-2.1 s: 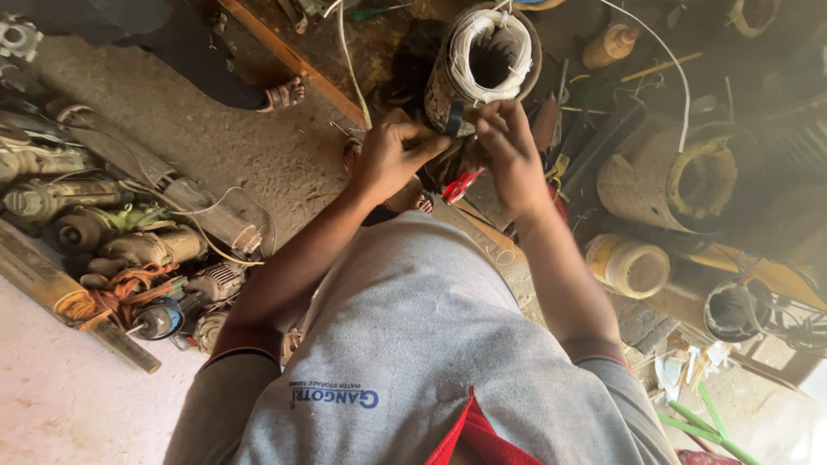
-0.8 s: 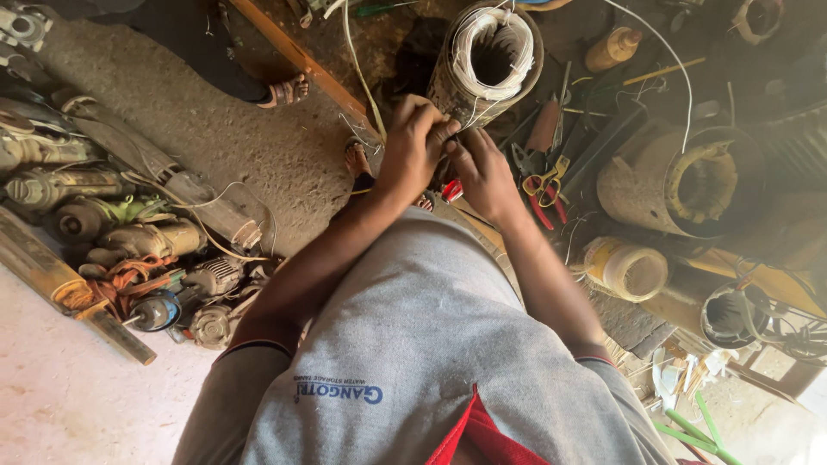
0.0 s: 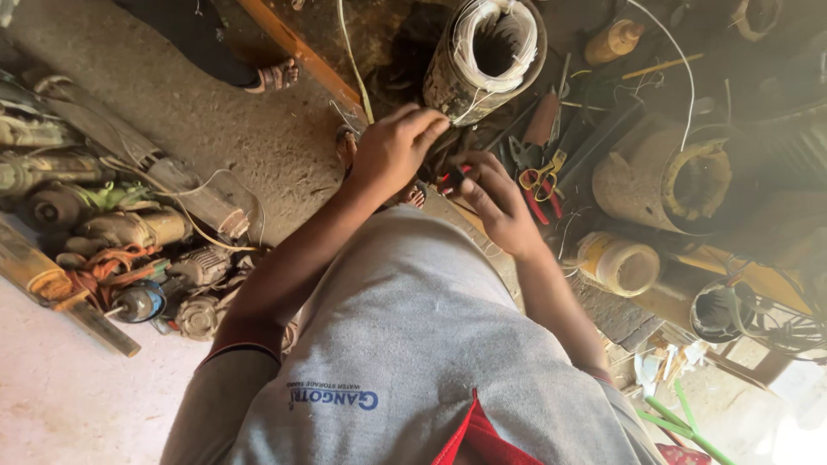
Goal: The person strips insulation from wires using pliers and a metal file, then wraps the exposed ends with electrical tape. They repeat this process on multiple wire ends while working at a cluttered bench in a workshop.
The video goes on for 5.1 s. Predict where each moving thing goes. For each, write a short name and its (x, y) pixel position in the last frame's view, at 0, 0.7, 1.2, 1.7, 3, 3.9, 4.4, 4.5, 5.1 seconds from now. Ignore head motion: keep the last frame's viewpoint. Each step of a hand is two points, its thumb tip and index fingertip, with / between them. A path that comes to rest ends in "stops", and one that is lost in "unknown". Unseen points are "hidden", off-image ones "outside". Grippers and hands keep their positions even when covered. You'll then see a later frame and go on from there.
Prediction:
black electrical tape roll: (454, 178) (417, 158) (412, 155) (419, 129) (428, 161) (435, 155) (421, 123) (437, 131) (426, 124)
left hand: (445, 125)/(440, 117) (404, 158)/(392, 141) (396, 156)/(400, 142) (409, 153)/(399, 156) (421, 134)/(411, 156) (420, 136)/(409, 136) (428, 129)/(428, 130) (433, 131)/(421, 133) (437, 131)/(418, 143)
right hand: (458, 184)/(452, 184) (415, 165)/(422, 163) (414, 171)/(418, 163) (421, 152)/(434, 124) (433, 161)/(443, 153) (459, 144)/(466, 139) (442, 162)/(452, 153) (448, 159)/(456, 152) (450, 163)/(455, 146)

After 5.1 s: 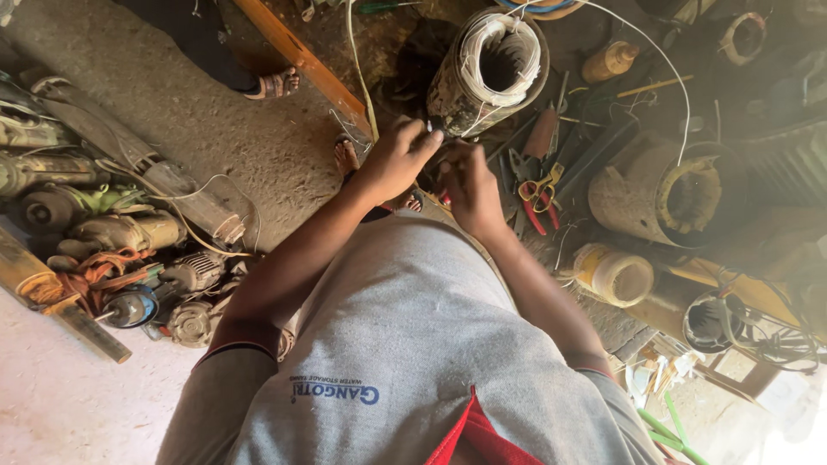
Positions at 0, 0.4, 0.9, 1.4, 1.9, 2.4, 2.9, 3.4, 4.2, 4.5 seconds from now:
black electrical tape roll: (433, 128) (460, 119) (476, 139) (477, 142) (467, 132) (469, 122) (458, 150) (497, 141) (576, 123) (576, 123)
pale cable with colored leads: (370, 108) (371, 103) (377, 102) (378, 108) (377, 105) (376, 106) (373, 113) (384, 109) (375, 84) (418, 144)
left hand: (443, 136)/(424, 147) (450, 150)/(435, 147) (445, 140)/(445, 130) (459, 139)/(442, 135) (462, 131)/(454, 140) (448, 129)/(439, 134) (468, 136)/(448, 135) (467, 121)/(464, 137) (458, 126)/(494, 89) (496, 124)/(532, 88)
right hand: (455, 167)/(461, 151) (494, 127)/(498, 115) (504, 137)/(512, 126) (485, 156)/(495, 146) (479, 161)/(485, 148) (484, 126)/(487, 113) (465, 149)/(459, 138) (487, 203)/(465, 218) (443, 193)/(434, 170) (434, 193)/(432, 191)

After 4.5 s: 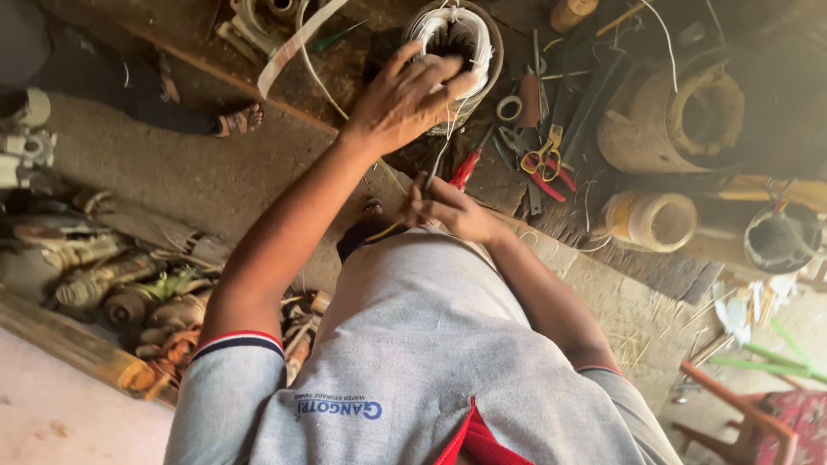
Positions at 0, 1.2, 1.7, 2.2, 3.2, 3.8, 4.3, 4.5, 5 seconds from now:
long white stator lead wire: (663, 28) hidden hidden hidden hidden (466, 122) (449, 143) (452, 146) (485, 180)
pale cable with colored leads: (384, 165) (367, 161) (364, 160) (360, 152) (373, 148) (386, 151) (386, 149) (389, 149) (406, 154)
left hand: (451, 118)/(466, 74) (445, 79)/(444, 89) (447, 92)/(448, 95) outside (413, 46)/(414, 17) (466, 76)/(484, 89) (457, 79)/(455, 95) (454, 84)/(455, 95) (455, 107)/(473, 114)
right hand: (419, 201)/(418, 200) (403, 228)/(437, 183) (438, 209)/(428, 192) (441, 217)/(437, 198) (450, 218)/(442, 194) (448, 198)/(440, 181) (451, 195)/(471, 176) (453, 191)/(458, 175) (470, 179)/(471, 178)

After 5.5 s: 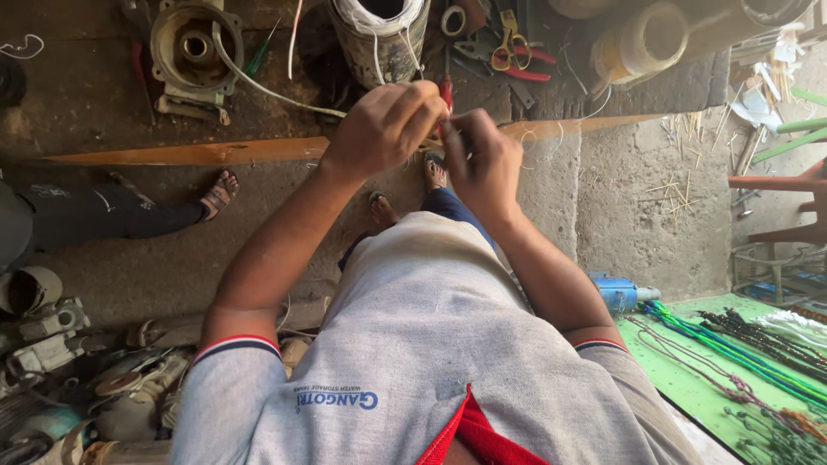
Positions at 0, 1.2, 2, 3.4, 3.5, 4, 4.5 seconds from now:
flat metal file blade: (521, 93) (483, 146) (390, 86) (447, 69) (422, 89) (401, 94) (415, 107)
long white stator lead wire: (433, 114) (467, 77) (444, 106) (484, 88) (481, 79) (473, 89) (470, 93)
left hand: (438, 113)/(435, 102) (392, 81)/(392, 78) (384, 119)/(378, 111) (394, 137)/(383, 153) (397, 133)/(386, 147) (397, 133)/(388, 144) (420, 143)/(413, 134)
right hand: (446, 134)/(448, 133) (509, 174)/(489, 142) (414, 119)/(387, 89) (472, 97)/(463, 59) (440, 134)/(419, 72) (408, 138)/(387, 77) (435, 124)/(397, 110)

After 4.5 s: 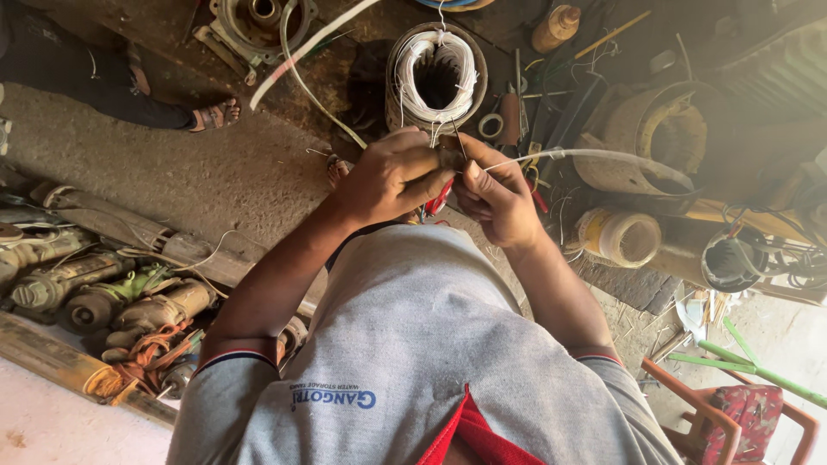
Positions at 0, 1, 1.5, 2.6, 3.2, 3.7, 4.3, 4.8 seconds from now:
flat metal file blade: (461, 146) (501, 148) hidden (486, 140) stops
long white stator lead wire: (517, 159) (417, 140) (411, 159) (361, 115) (412, 132) (409, 143) (421, 137) (424, 134)
pale cable with colored leads: (346, 129) (346, 129) (346, 129) (337, 136) (347, 150) stops
left hand: (451, 177)/(448, 166) (415, 149)/(401, 155) (420, 167)/(409, 155) (414, 202)/(413, 190) (424, 208)/(425, 204) (429, 190)/(426, 189) (437, 192)/(432, 189) (436, 192)/(434, 186)
right hand: (473, 168)/(444, 139) (521, 166)/(522, 142) (495, 184)/(507, 163) (427, 200)/(410, 191) (484, 190)/(483, 177) (446, 221)/(441, 204) (438, 217)/(441, 210) (447, 222)/(446, 219)

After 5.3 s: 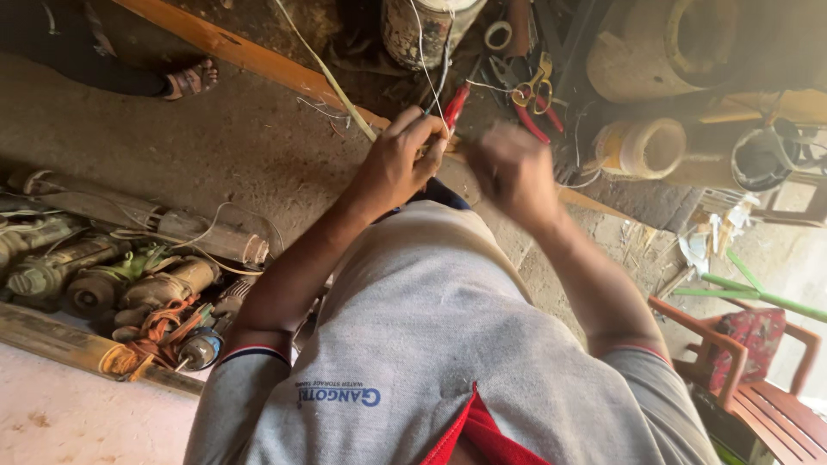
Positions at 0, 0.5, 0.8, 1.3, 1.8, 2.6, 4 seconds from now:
long white stator lead wire: (428, 75) (435, 71) (435, 74) (439, 71) (433, 73) (441, 70) (442, 67)
right hand: (468, 147)/(468, 139) (465, 149)/(464, 139) (472, 134)/(469, 133) (450, 167)/(450, 162) (455, 153)/(455, 148) (455, 160)/(454, 151) (458, 160)/(462, 155)

